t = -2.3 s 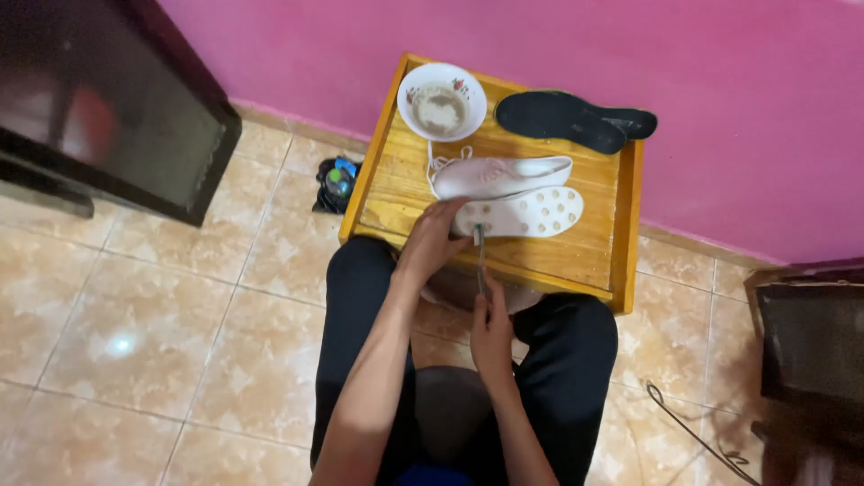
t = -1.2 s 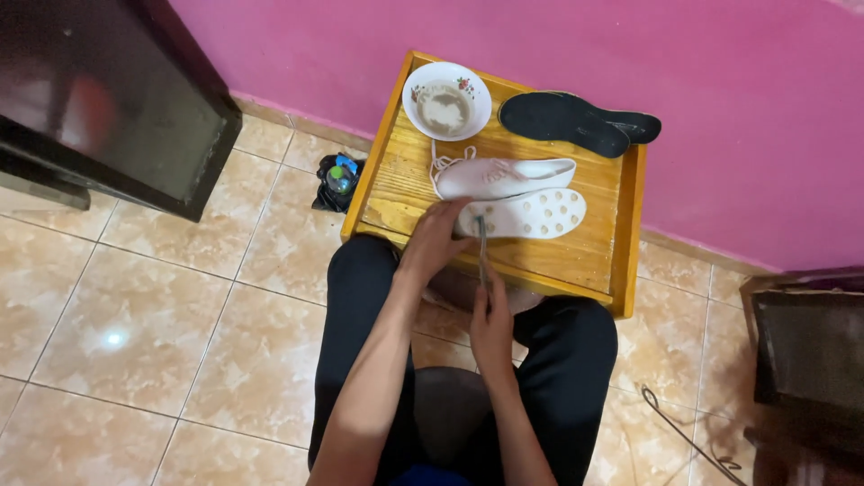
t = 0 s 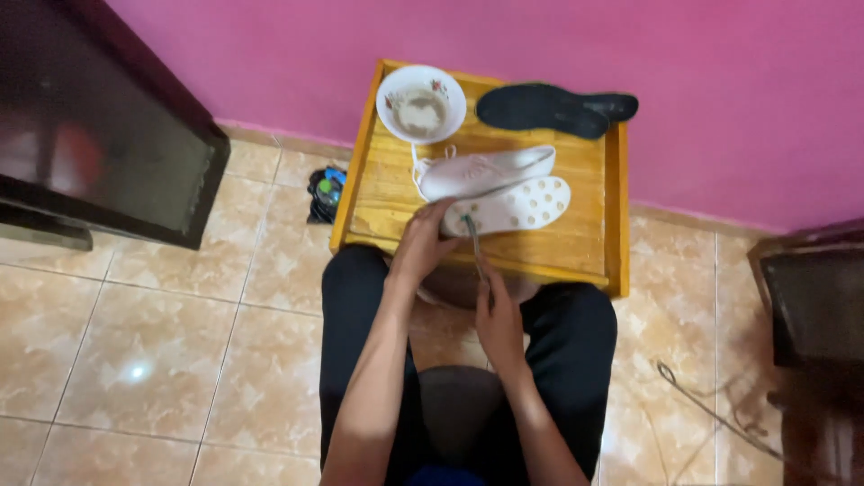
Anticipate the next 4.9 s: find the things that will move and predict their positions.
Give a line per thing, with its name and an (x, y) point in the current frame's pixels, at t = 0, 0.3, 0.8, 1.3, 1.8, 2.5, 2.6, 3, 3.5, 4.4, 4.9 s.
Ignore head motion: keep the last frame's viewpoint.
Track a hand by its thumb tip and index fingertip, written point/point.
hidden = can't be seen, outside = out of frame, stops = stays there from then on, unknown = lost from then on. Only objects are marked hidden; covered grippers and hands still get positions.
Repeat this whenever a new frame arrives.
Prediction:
shoe with white studded sole: (508, 209) (506, 206) (503, 193) (506, 202) (502, 199) (502, 199) (505, 200) (506, 200) (504, 200) (505, 193) (507, 192)
small toothbrush-like brush: (477, 250) (477, 240) (472, 221) (473, 227) (475, 228) (474, 222) (474, 217) (465, 229) (464, 219) (469, 244) (467, 236)
left hand: (460, 244)/(457, 202) (458, 244)/(454, 200) (454, 236)/(447, 192) (461, 241)/(449, 199) (457, 238)/(449, 194) (461, 234)/(449, 199) (459, 236)/(449, 203) (464, 237)/(447, 206) (464, 237)/(449, 206) (461, 228)/(451, 196) (465, 221)/(448, 185)
right hand: (484, 282)/(481, 250) (484, 269)/(477, 245) (488, 256)/(478, 226) (487, 266)/(475, 233) (486, 262)/(476, 232) (488, 255)/(476, 228) (489, 241)/(476, 217) (480, 262)/(469, 226) (470, 260)/(469, 220) (482, 289)/(479, 242) (484, 273)/(470, 236)

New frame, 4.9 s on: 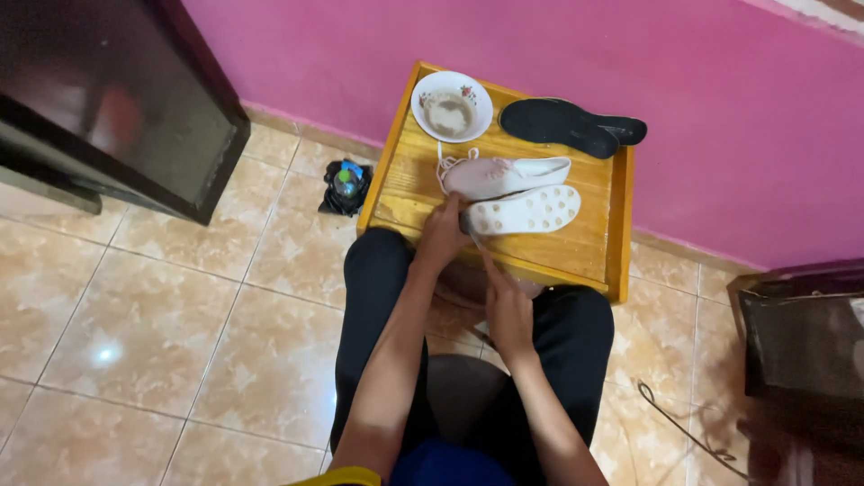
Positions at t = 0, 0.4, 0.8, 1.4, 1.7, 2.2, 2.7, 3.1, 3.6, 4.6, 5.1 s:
small toothbrush-like brush: (482, 250) (480, 245) (482, 251) (484, 252) (480, 256) (502, 260) (494, 248) (493, 251) (492, 253) (498, 232) (491, 249)
right hand: (495, 286)/(485, 249) (490, 280)/(481, 242) (495, 290)/(488, 251) (486, 289)/(487, 251) (485, 294)/(488, 255) (501, 296)/(507, 267) (498, 272)/(499, 255) (493, 283)/(496, 254) (494, 291)/(495, 261) (499, 261)/(497, 235) (499, 287)/(499, 249)

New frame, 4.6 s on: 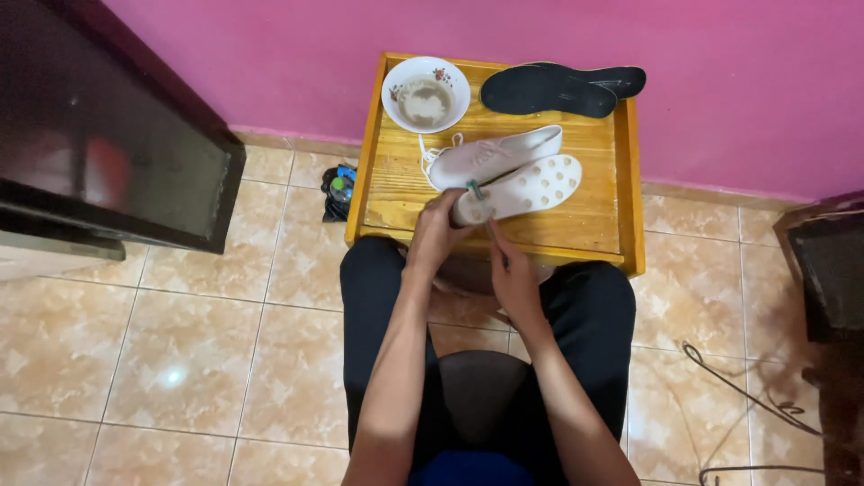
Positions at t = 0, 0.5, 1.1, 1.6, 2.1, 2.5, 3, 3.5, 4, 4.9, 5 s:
small toothbrush-like brush: (489, 216) (484, 235) (479, 215) (486, 234) (480, 220) (482, 211) (494, 231) (487, 212) (486, 209) (488, 221) (483, 213)
right hand: (494, 247)/(489, 219) (499, 274)/(493, 234) (488, 255)/(483, 215) (499, 276)/(492, 234) (495, 250)/(491, 224) (491, 249)/(487, 211) (502, 261)/(499, 230) (495, 238)/(491, 218) (492, 235)/(488, 210) (493, 251)/(491, 224) (492, 246)/(488, 218)

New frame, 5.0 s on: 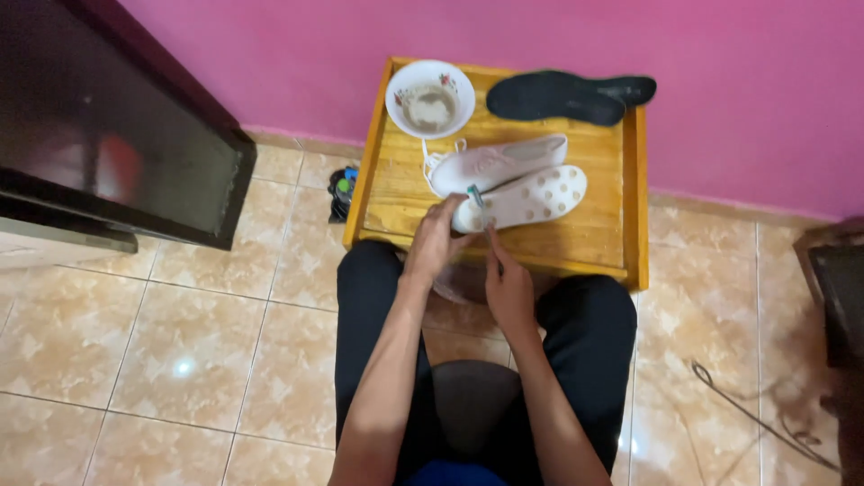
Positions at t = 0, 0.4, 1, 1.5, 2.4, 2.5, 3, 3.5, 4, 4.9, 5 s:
small toothbrush-like brush: (487, 223) (487, 218) (482, 241) (487, 218) (484, 236) (484, 232) (483, 216) (497, 228) (497, 232) (489, 218) (490, 225)
right hand: (495, 257)/(492, 228) (495, 250)/(493, 222) (490, 275)/(487, 243) (496, 258)/(495, 219) (497, 275)/(494, 240) (497, 268)/(492, 231) (493, 251)/(489, 217) (502, 256)/(500, 229) stops

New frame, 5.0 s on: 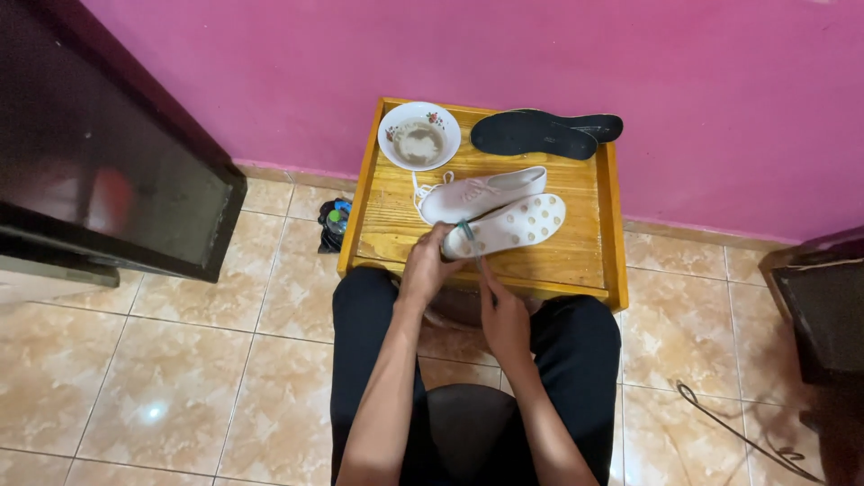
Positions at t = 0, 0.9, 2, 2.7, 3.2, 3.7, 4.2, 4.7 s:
right hand: (488, 286)/(486, 258) (484, 300)/(484, 265) (491, 301)/(484, 266) (488, 297)/(485, 267) (490, 284)/(487, 258) (487, 269)/(485, 246) (492, 295)/(492, 269) (490, 278)/(488, 255)

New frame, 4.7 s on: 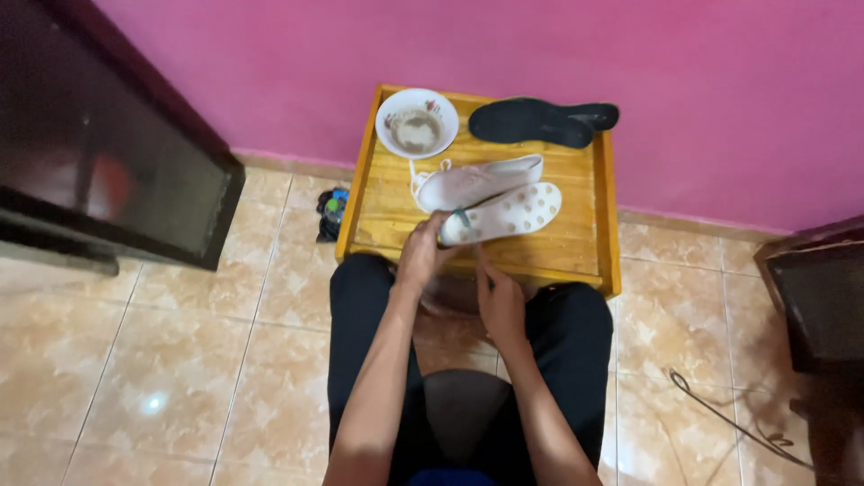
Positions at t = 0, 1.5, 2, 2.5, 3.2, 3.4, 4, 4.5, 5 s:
small toothbrush-like brush: (477, 243) (469, 248) (474, 243) (477, 256) (469, 248) (468, 254) (477, 264) (475, 255) (476, 270)
right hand: (483, 271)/(481, 249) (480, 282)/(478, 249) (481, 270)/(479, 248) (483, 281)/(480, 260) (477, 281)/(476, 254) (479, 285)/(479, 261) (482, 296)/(483, 271) (483, 289)/(484, 263) (480, 304)/(481, 276)

